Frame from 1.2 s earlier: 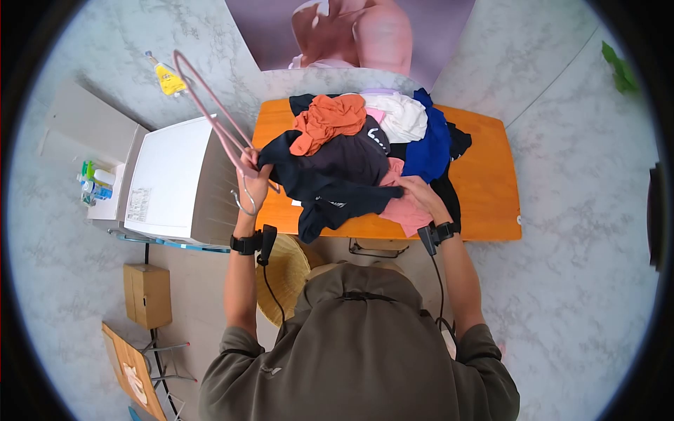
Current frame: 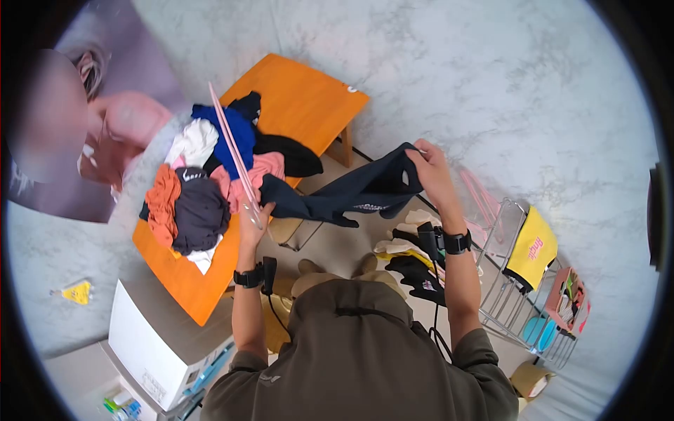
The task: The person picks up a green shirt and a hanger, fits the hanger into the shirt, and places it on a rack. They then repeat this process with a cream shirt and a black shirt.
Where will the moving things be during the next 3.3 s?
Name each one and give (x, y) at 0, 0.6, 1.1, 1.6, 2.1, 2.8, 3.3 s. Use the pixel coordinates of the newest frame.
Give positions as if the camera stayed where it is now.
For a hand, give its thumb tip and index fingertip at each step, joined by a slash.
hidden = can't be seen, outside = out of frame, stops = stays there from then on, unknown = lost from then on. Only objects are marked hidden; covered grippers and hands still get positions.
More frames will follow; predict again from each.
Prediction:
pink plastic hanger: (235, 154) (300, 123) (362, 89) (386, 144) (390, 168) (379, 179) (380, 172)
dark navy shirt with logo: (356, 192) (419, 186) (416, 177) (409, 170) (378, 195) (370, 204) (373, 195)
left hand: (272, 204)/(259, 194) (307, 152)/(324, 162) (382, 133)/(386, 146) (384, 179)/(382, 180) (364, 189)/(359, 184) (363, 191)/(355, 189) (368, 180)/(359, 176)
right hand: (408, 150)/(406, 158) (422, 137)/(421, 152) (437, 117)/(430, 129) (435, 110)/(426, 124) (439, 150)/(438, 154) (418, 169)/(421, 171) (410, 169)/(408, 172)

